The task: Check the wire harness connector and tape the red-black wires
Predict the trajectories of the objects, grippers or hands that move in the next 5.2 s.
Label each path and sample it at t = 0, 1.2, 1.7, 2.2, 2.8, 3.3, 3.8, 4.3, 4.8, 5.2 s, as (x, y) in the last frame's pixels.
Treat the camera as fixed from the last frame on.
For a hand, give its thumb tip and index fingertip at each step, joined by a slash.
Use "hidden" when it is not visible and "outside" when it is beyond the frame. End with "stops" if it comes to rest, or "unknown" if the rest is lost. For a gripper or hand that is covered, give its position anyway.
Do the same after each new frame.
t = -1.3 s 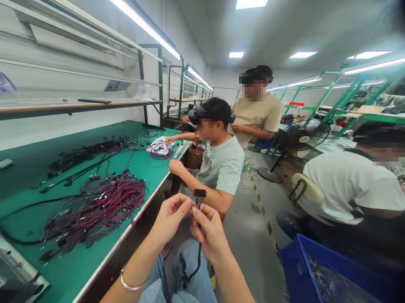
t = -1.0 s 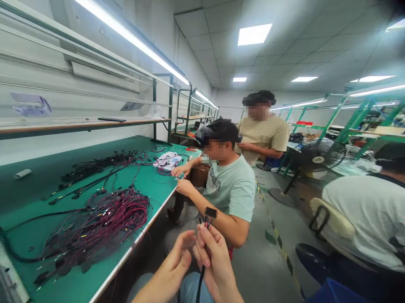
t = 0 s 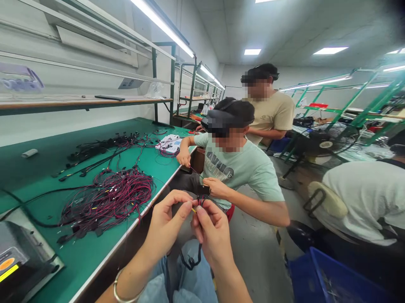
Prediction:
black wire harness with connector: (199, 231) (203, 216) (98, 217) (65, 200) (30, 182) (30, 182) (30, 182) (30, 182) (30, 182) hidden
strip of black tape: hidden hidden hidden hidden hidden outside outside outside (135, 295) (185, 263)
left hand: (191, 203)/(193, 206) (153, 288)/(190, 247) (99, 187)/(109, 178) (48, 148)/(27, 141) outside outside outside unknown
right hand: (197, 207)/(193, 208) (195, 183)/(196, 183) (172, 214)/(168, 209) (194, 244)/(193, 238) (10, 292)/outside outside/(13, 300) outside outside unknown

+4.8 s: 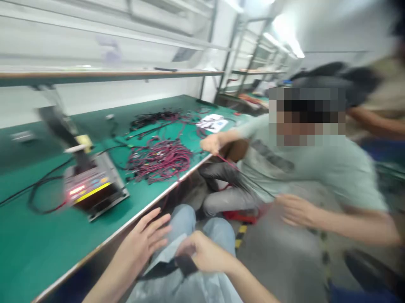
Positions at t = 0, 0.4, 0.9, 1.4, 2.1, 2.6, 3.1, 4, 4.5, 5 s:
strip of black tape: (179, 233) (222, 232) (249, 213) (244, 203) (240, 198) (241, 193) (244, 199) (246, 200) (238, 197) (235, 194)
left hand: (150, 238)/(162, 214) (219, 238)/(214, 236) (233, 204)/(226, 200) (236, 192)/(227, 194) (214, 181)/(215, 178) (213, 173)/(217, 168) (216, 177)/(218, 171) (220, 203)/(232, 221) (218, 187)/(223, 183) (214, 181)/(218, 178)

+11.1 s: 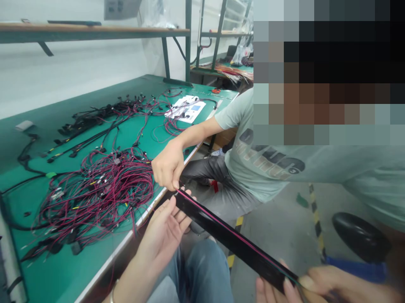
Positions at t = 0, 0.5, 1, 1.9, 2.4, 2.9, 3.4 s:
strip of black tape: (231, 240) (228, 238) (222, 231) (229, 230) (239, 232) (233, 233) (245, 241)
left hand: (177, 197)/(182, 189) (175, 195)/(178, 184) (162, 188)/(173, 175) (200, 206)/(210, 200) (201, 208)/(201, 202) (183, 191)/(184, 192) (193, 201)/(211, 180)

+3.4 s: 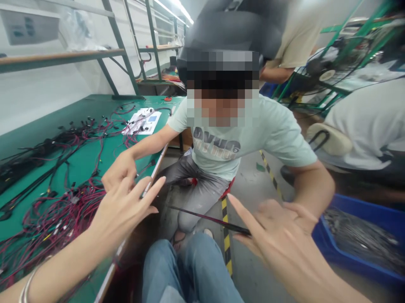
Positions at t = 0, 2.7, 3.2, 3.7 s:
strip of black tape: (204, 217) (194, 206) (199, 202) (197, 193)
left hand: (160, 205)/(168, 181) (155, 209)/(157, 203) (146, 180)/(153, 165) (142, 179)/(158, 176)
right hand: (236, 225)/(231, 198) (239, 279)/(229, 273) unknown

